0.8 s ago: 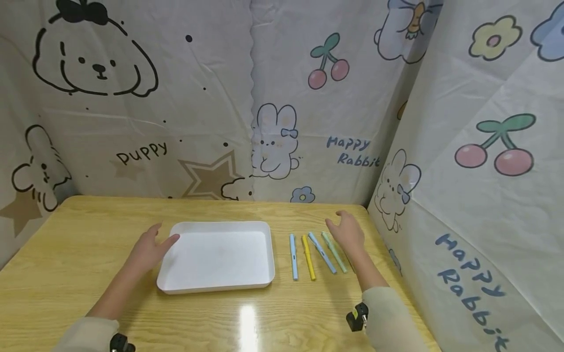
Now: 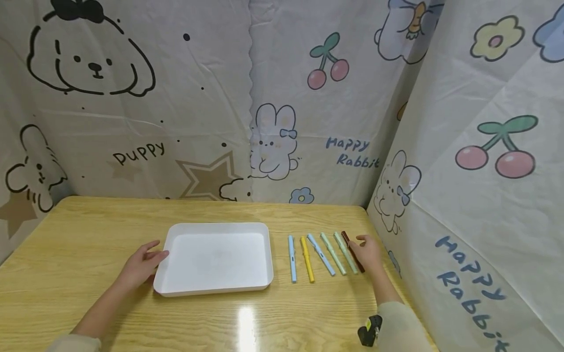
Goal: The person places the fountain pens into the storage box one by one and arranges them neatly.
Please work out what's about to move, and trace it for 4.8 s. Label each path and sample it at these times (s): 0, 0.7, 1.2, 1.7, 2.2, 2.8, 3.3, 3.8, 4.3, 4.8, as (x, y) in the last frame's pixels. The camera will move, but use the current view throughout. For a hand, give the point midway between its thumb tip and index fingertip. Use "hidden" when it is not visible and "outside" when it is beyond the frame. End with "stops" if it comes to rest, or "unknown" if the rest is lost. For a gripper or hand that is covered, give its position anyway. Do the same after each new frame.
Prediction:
dark red fountain pen: (353, 251) (352, 249) (352, 249) (350, 242) (340, 238) (328, 234) (318, 234) (309, 234) (299, 240) (289, 242)
right hand: (351, 238) (350, 248) (352, 250) (350, 245) (342, 240) (330, 237) (322, 236) (313, 237) (303, 241) (294, 243)

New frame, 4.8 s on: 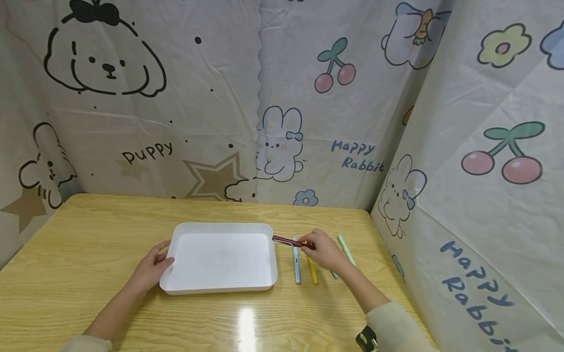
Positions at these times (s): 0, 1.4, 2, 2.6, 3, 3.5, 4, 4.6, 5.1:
dark red fountain pen: (293, 242) (264, 248) (247, 256) (235, 266) (231, 270) (230, 273) stops
right hand: (298, 244) (270, 250) (253, 257) (242, 266) (238, 268) (236, 271) (236, 273) (238, 268) (243, 259)

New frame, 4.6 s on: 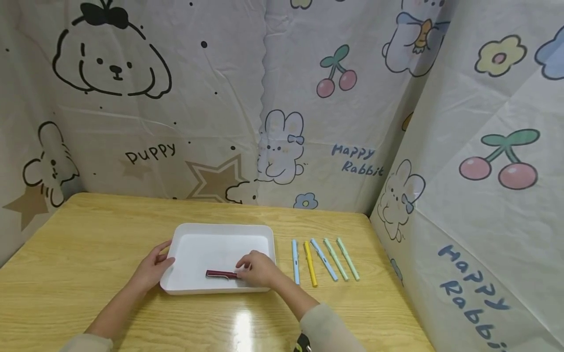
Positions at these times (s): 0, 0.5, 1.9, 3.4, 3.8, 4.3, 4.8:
right hand: (238, 269) (244, 260) (321, 238) (345, 256) stops

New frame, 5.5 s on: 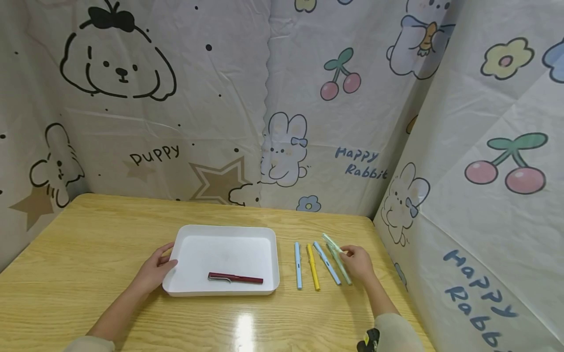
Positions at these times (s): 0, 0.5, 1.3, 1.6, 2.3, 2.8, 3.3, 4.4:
light green fountain pen: (339, 249) (330, 245) (316, 245) (309, 243) (298, 247) (290, 248) (281, 249) (256, 252)
right hand: (338, 249) (330, 247) (316, 246) (310, 244) (300, 247) (293, 248) (284, 249) (262, 251)

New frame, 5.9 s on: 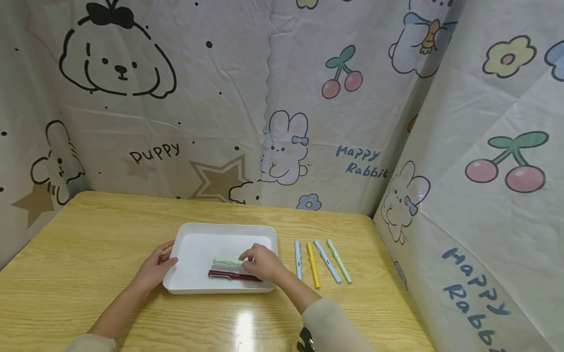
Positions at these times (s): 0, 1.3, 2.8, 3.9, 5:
right hand: (242, 260) (241, 264) (244, 256) (278, 237) (320, 240)

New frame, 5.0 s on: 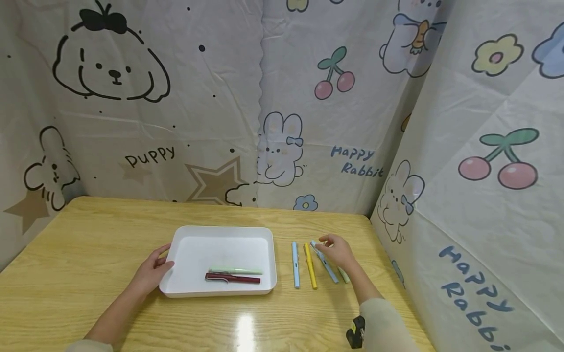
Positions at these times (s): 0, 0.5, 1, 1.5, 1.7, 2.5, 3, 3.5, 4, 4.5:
light green fountain pen: (337, 262) (337, 262) (337, 262) (336, 260) (336, 258) (334, 253) (326, 249) (319, 246) (313, 244) (307, 245)
right hand: (317, 241) (331, 248) (333, 253) (333, 255) (334, 255) (331, 250) (324, 247) (317, 244) (311, 243) (304, 244)

